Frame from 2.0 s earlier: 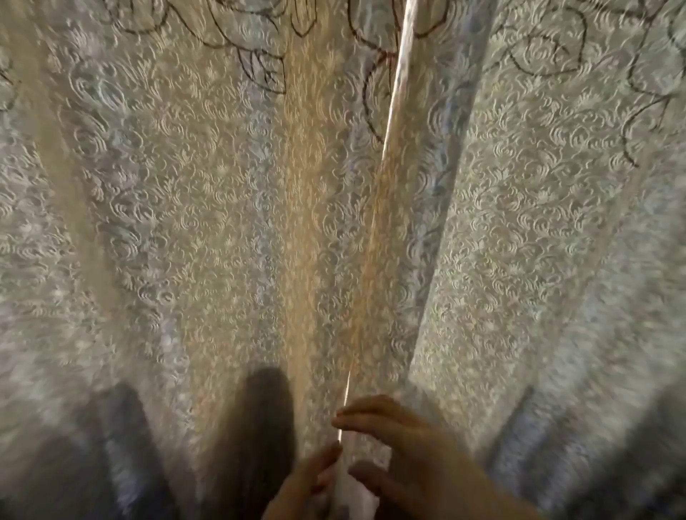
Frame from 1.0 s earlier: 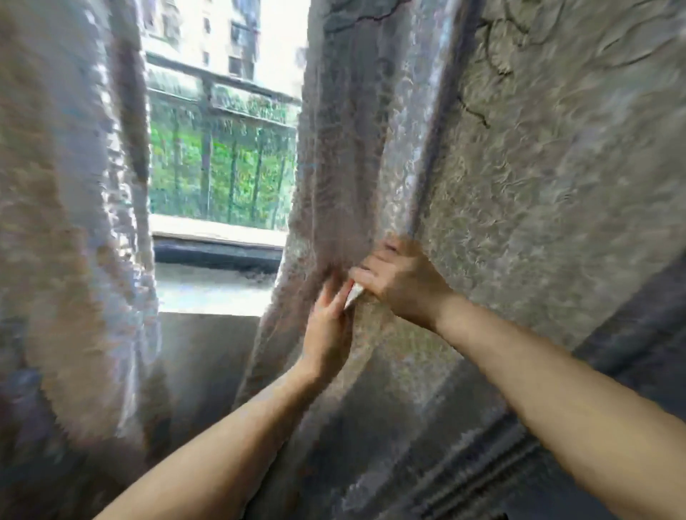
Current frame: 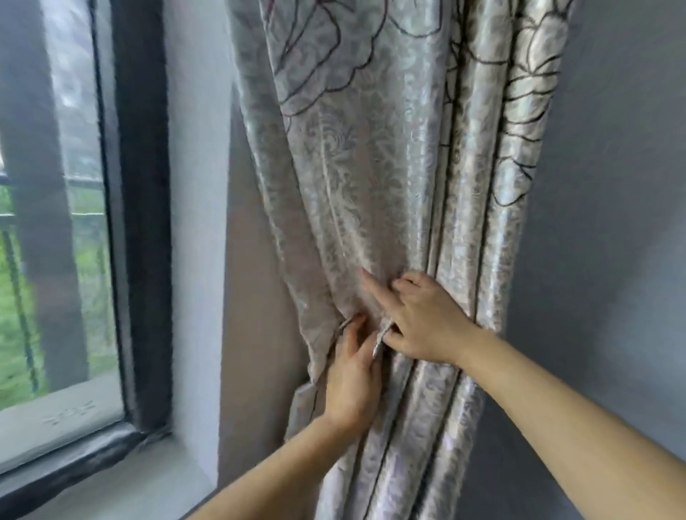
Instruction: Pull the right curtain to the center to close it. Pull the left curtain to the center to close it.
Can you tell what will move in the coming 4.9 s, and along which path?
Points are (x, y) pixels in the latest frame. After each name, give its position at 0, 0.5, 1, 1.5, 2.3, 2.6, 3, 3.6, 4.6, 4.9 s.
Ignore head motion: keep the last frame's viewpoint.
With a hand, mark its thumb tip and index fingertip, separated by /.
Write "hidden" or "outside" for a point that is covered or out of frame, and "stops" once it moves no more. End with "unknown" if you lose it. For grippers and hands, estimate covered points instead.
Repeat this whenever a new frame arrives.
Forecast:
silver floral curtain: (402, 236) (478, 192) (459, 226) outside stops
left hand: (380, 344)/(390, 322) (476, 282)/(471, 264) (446, 324)/(438, 306) outside unknown
right hand: (384, 331)/(363, 266) (469, 280)/(458, 239) (460, 302)/(444, 274) (280, 470)/(262, 442) outside unknown

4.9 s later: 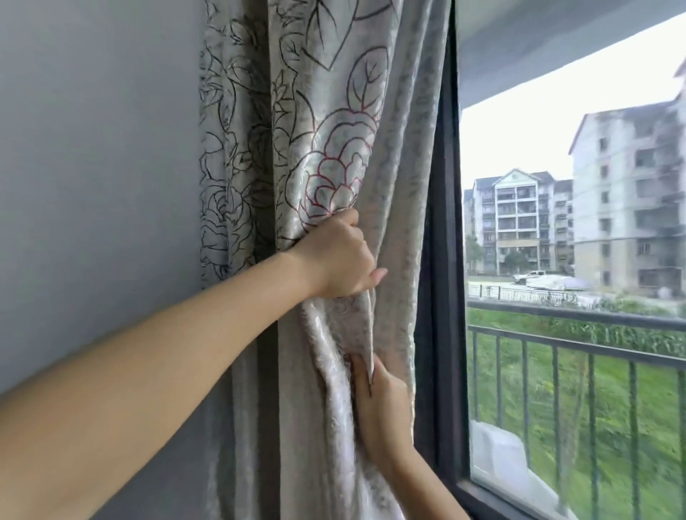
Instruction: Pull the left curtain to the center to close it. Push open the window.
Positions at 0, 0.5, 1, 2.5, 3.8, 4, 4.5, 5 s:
silver floral curtain: (316, 268) (254, 249) (201, 244) outside outside outside hidden hidden
dark-framed window sash: (579, 268) (579, 268) (579, 268) (579, 268) (579, 268) (579, 268) (579, 268) (641, 334)
left hand: (379, 271)/(334, 273) (287, 248)/(267, 250) (242, 250)/(226, 257) outside outside outside outside outside
right hand: (358, 355)/(349, 358) (264, 302)/(264, 309) (227, 291)/(230, 297) outside unknown

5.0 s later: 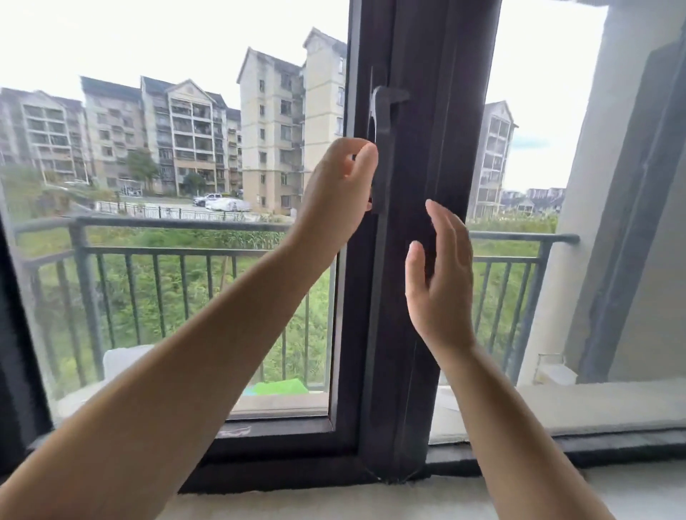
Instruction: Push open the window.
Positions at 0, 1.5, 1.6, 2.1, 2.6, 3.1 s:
dark-framed window sash: (188, 204) (213, 193) (217, 198) (214, 208) (174, 191) (182, 200)
left hand: (374, 144)/(387, 154) (248, 199)/(254, 154) (249, 202)/(254, 154) (254, 201)/(258, 161) (252, 197)/(251, 164) (241, 214)/(242, 192)
right hand: (415, 240)/(426, 206) (281, 274)/(298, 237) (280, 273)/(299, 237) (274, 247)/(292, 220) (254, 228)/(261, 210) (253, 259)/(258, 240)

